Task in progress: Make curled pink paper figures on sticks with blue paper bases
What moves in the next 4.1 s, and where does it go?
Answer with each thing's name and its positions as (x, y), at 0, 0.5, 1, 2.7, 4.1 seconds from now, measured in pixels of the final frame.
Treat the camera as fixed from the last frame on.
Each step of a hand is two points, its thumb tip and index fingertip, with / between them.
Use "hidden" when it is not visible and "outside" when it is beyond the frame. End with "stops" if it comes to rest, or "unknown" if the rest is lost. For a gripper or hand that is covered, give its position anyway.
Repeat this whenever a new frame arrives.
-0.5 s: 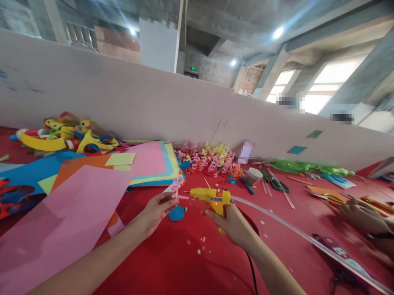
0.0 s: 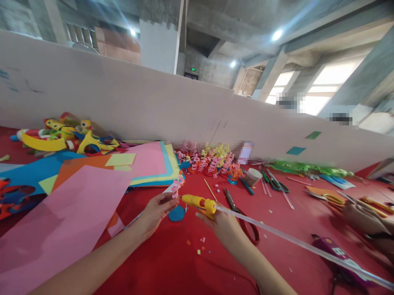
curled pink paper figure on a stick: (177, 187) (176, 188) (177, 187) (176, 190) (182, 197)
yellow hot glue gun: (201, 203) (199, 204) (198, 205) (257, 207) (258, 209)
right hand: (198, 211)/(195, 207) (198, 211)/(198, 212) (200, 210)/(200, 214) (256, 201)/(264, 212) (182, 208)/(182, 206)

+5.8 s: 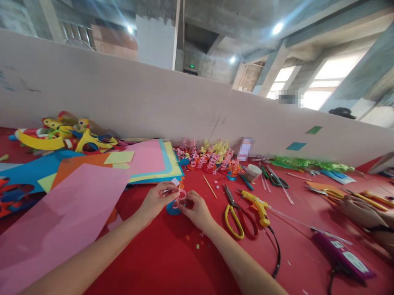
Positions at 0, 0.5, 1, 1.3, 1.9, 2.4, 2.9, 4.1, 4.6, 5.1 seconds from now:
curled pink paper figure on a stick: (180, 197) (175, 192) (173, 191) (172, 193) (170, 198) (170, 198) (169, 198) (169, 194) (171, 195) (173, 194)
yellow hot glue gun: (257, 203) (240, 197) (224, 191) (215, 187) (188, 197) (187, 195) (186, 195) hidden (248, 196) (248, 196)
left hand: (179, 193)/(177, 191) (174, 189)/(173, 189) (173, 189)/(172, 189) (173, 189)/(172, 190) (170, 189)/(168, 187) (171, 190)/(169, 188) (171, 191)/(168, 189) (170, 186)/(168, 189) (172, 187)/(170, 190) (173, 188)/(174, 189)
right hand: (177, 205)/(178, 205) (231, 192)/(235, 198) unknown

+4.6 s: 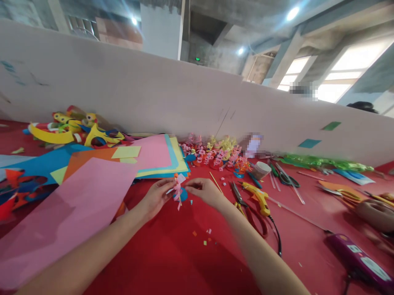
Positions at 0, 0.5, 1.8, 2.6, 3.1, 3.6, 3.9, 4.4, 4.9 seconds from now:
curled pink paper figure on a stick: (178, 190) (180, 189) (197, 172) (189, 186) stops
round blue paper base: (182, 195) (182, 195) (182, 195) (182, 195) (182, 195) (182, 195) (191, 199) stops
left hand: (178, 182)/(177, 185) (180, 184)/(180, 184) (179, 192)/(181, 192) (187, 213)/(192, 204) (185, 209)/(191, 203) (182, 204)/(187, 204) (187, 204)/(191, 203) (182, 199)/(185, 197) (186, 207)/(185, 212)
right hand: (186, 189)/(184, 190) (185, 187)/(185, 187) (194, 181)/(194, 182) (189, 192)/(189, 193) stops

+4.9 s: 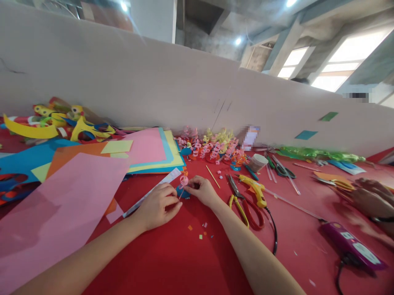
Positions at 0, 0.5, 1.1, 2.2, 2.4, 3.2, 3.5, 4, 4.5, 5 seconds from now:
left hand: (180, 202)/(180, 207) (180, 202)/(185, 195) (178, 201)/(183, 193) (175, 180)/(176, 181) (181, 177)/(181, 178) (184, 178)/(184, 179) stops
right hand: (184, 188)/(186, 189) (184, 188)/(185, 188) (184, 188)/(185, 188) (184, 188)/(186, 189) (184, 188)/(185, 188) (185, 188)/(189, 189) (193, 183)/(191, 184) stops

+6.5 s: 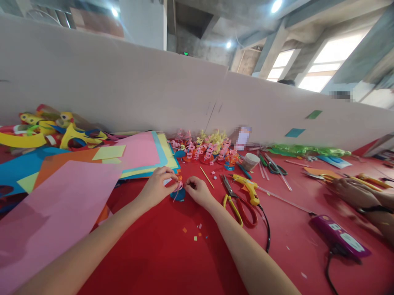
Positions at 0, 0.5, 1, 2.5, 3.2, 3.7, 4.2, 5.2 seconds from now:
left hand: (178, 182)/(178, 183) (178, 182)/(178, 182) (178, 182)/(178, 182) (176, 182)/(177, 182) (176, 181)/(178, 183) (176, 182)/(177, 182) (175, 181)/(177, 183) (169, 201)/(168, 203)
right hand: (186, 187)/(187, 188) (186, 187)/(187, 188) (186, 187)/(187, 188) (184, 177)/(179, 173) (179, 183)/(178, 178) stops

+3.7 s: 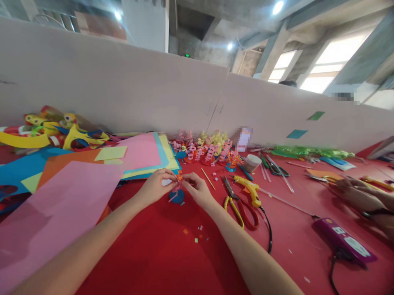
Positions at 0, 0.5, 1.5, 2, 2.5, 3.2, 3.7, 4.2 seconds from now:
round blue paper base: (177, 197) (177, 197) (178, 197) (179, 197) (179, 197) (183, 194) stops
left hand: (177, 182)/(178, 183) (176, 182)/(178, 183) (170, 202)/(169, 204) (171, 191)/(171, 193) (170, 193)/(171, 195) (175, 194)/(175, 196) (181, 194)/(179, 195) (179, 196)/(182, 195)

